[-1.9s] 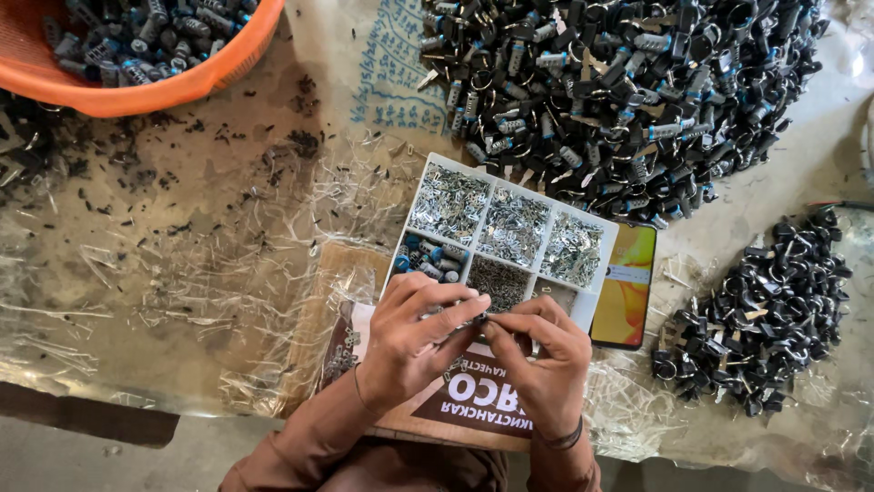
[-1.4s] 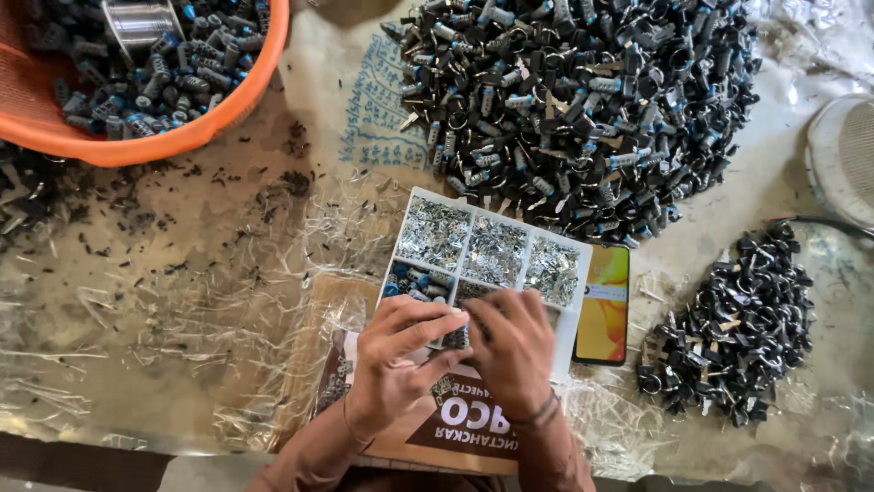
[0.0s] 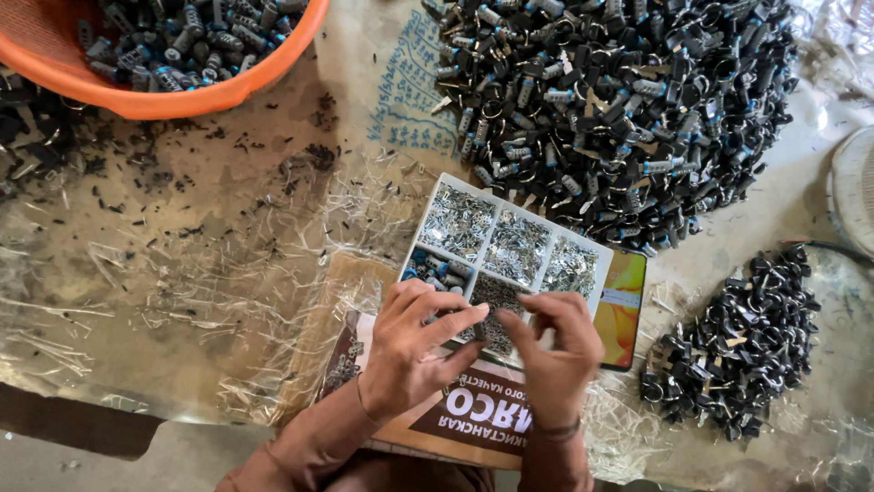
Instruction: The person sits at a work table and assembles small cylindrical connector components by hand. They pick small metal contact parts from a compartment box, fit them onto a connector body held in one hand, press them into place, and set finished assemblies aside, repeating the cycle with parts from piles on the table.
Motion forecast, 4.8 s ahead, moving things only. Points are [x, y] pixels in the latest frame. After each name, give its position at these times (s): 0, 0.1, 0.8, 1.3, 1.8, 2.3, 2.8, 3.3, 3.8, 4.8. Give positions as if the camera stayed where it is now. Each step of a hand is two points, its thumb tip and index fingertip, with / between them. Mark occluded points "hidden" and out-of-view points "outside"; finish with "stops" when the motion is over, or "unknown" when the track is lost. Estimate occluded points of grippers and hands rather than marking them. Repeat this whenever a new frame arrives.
right hand: [505, 312]/[521, 300] [489, 308]/[495, 291] [491, 331]/[498, 321] [504, 326]/[505, 315] [502, 326]/[513, 312] [505, 332]/[513, 315] [487, 336]/[508, 321] [652, 330]/[653, 320] [664, 340]/[662, 342] [500, 315]/[506, 316]

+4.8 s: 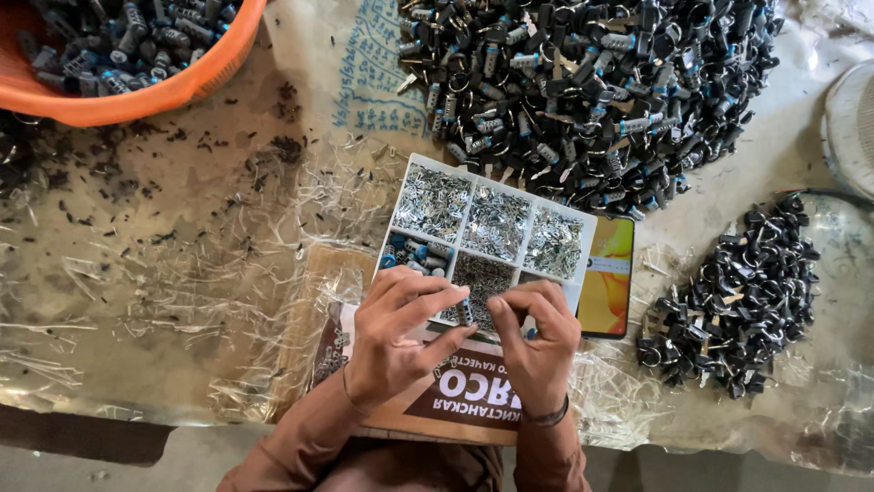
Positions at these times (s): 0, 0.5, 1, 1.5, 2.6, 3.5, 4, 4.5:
grey lock cylinder with blue cap: [464, 310] [438, 313] [426, 297] [422, 294] [440, 319] [422, 444] [460, 478] outside
bunch of black-headed keys: hidden hidden hidden [696, 338] [513, 411] [488, 398] stops
left hand: [467, 326]/[461, 289] [444, 329]/[434, 296] [436, 313]/[423, 285] [430, 310]/[416, 279] [450, 335]/[433, 299] [425, 463]/[417, 428] outside/[460, 457] outside/[464, 473]
right hand: [489, 293]/[496, 294] [628, 335]/[648, 325] [632, 291]/[624, 265] [678, 326]/[697, 314] [498, 405]/[508, 391] [483, 434]/[524, 400] outside/[502, 490] outside

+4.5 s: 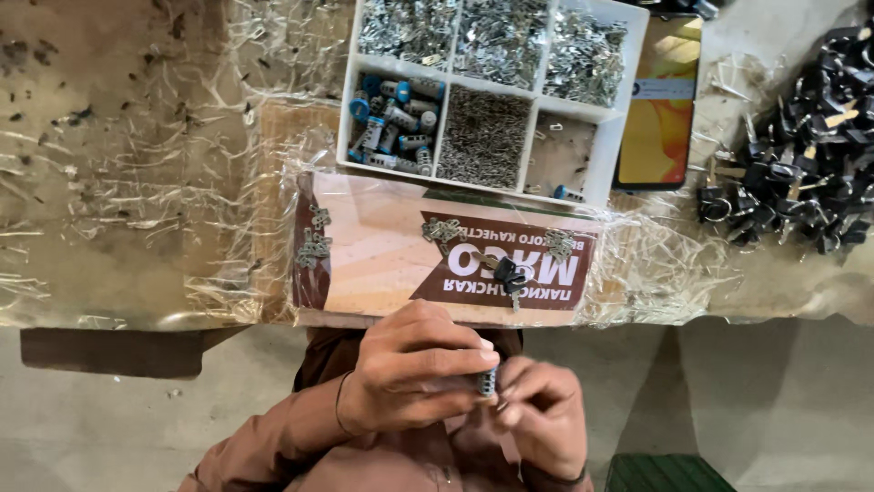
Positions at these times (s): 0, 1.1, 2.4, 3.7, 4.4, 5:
grey lock cylinder with blue cap: [488, 379] [475, 375] [471, 358] [462, 370] [472, 381] [324, 331]
left hand: [483, 392]/[487, 357] [471, 385]/[480, 358] [463, 380]/[467, 340] [455, 389]/[459, 350] [459, 392]/[475, 364] [342, 349]/[309, 309]
right hand: [506, 399]/[510, 390] [497, 374]/[505, 351] [487, 385]/[504, 362] [481, 375]/[492, 368] [496, 384]/[499, 356] [369, 304]/[375, 240]

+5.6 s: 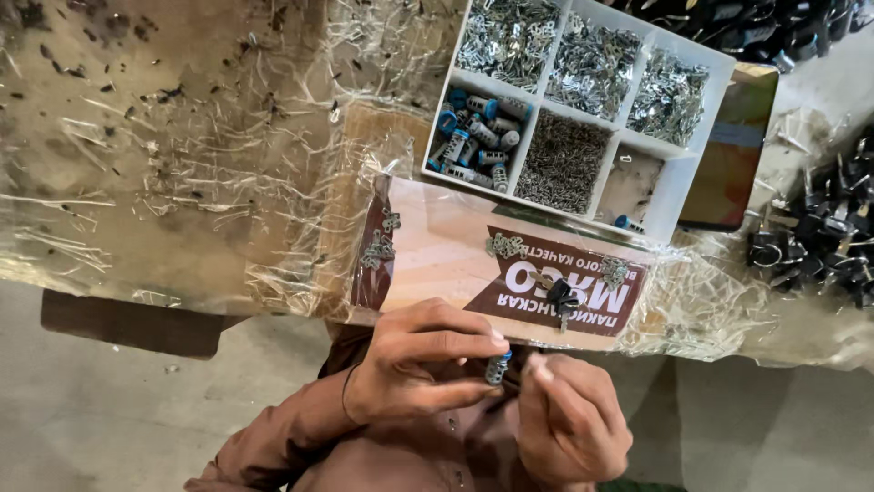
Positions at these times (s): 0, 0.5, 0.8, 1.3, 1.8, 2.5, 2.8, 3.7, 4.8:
grey lock cylinder with blue cap: [497, 366] [504, 373] [507, 373] [515, 370] [513, 375] [517, 380] [470, 356] [482, 352] [503, 370]
left hand: [489, 391]/[500, 345] [498, 390]/[503, 357] [501, 390]/[507, 360] [507, 383]/[513, 365] [504, 396]/[514, 363] [507, 393]/[519, 371] [463, 382]/[463, 337] [475, 377]/[480, 334] [492, 387]/[503, 353]
right hand: [528, 364]/[544, 368] [519, 372]/[519, 372] [521, 373]/[532, 350] [515, 378]/[529, 369] [543, 380]/[550, 373] [526, 375]/[530, 358] [483, 323]/[510, 297] [490, 345]/[498, 334] [506, 379]/[517, 370]

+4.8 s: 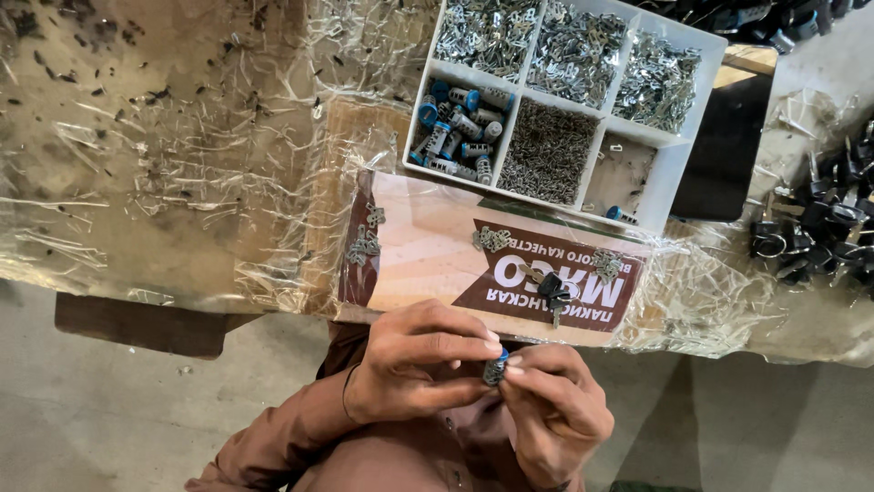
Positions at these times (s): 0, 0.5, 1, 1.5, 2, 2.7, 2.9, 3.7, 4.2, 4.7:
grey lock cylinder with blue cap: [496, 366] [495, 358] [476, 359] [379, 311] [474, 351] [487, 354] [489, 354] [462, 333] [485, 343] [488, 335]
left hand: [485, 384]/[494, 349] [492, 370]/[501, 342] [466, 390]/[465, 343] [390, 336]/[363, 294] [465, 380]/[468, 330] [476, 370]/[479, 337] [478, 377]/[484, 343] [459, 355]/[456, 315] [476, 363]/[476, 322] [478, 357]/[480, 318]
right hand: [502, 377]/[512, 367] [513, 365]/[515, 353] [474, 322]/[483, 297] [454, 312]/[475, 268] [493, 374]/[497, 366] [497, 356]/[510, 352] [497, 368]/[511, 348] [489, 349]/[497, 343] [500, 352]/[521, 356] [521, 356]/[526, 340]

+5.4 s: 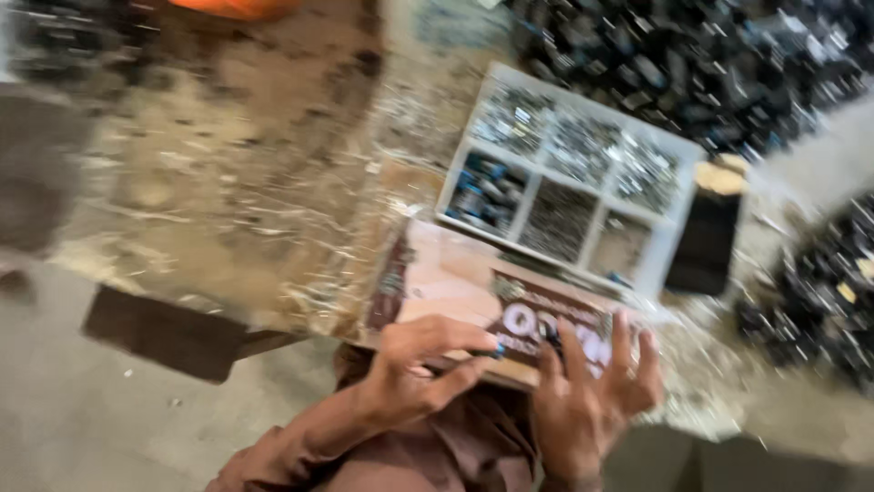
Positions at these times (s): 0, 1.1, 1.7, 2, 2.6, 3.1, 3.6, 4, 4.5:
grey lock cylinder with blue cap: [485, 351] [505, 370] hidden hidden hidden hidden hidden hidden hidden
bunch of black-headed keys: [552, 336] [535, 374] hidden hidden hidden hidden hidden hidden hidden
bunch of black-headed keys: hidden hidden hidden hidden [762, 335] [590, 363] [571, 344] [580, 365] hidden
left hand: [478, 360]/[487, 340] [498, 383]/[492, 358] [425, 335]/[414, 320] [429, 338]/[421, 319] [464, 342]/[458, 323] [474, 196]/[493, 179] [490, 192]/[492, 164] [479, 215]/[474, 202] [542, 388]/[566, 358]
right hand: [550, 352]/[565, 336] [529, 379]/[537, 358] [585, 313]/[590, 311] [630, 340]/[645, 309] [748, 341]/[756, 328] [577, 370]/[591, 352] [555, 337]/[573, 331] [625, 418]/[624, 397] [558, 382]/[567, 377]

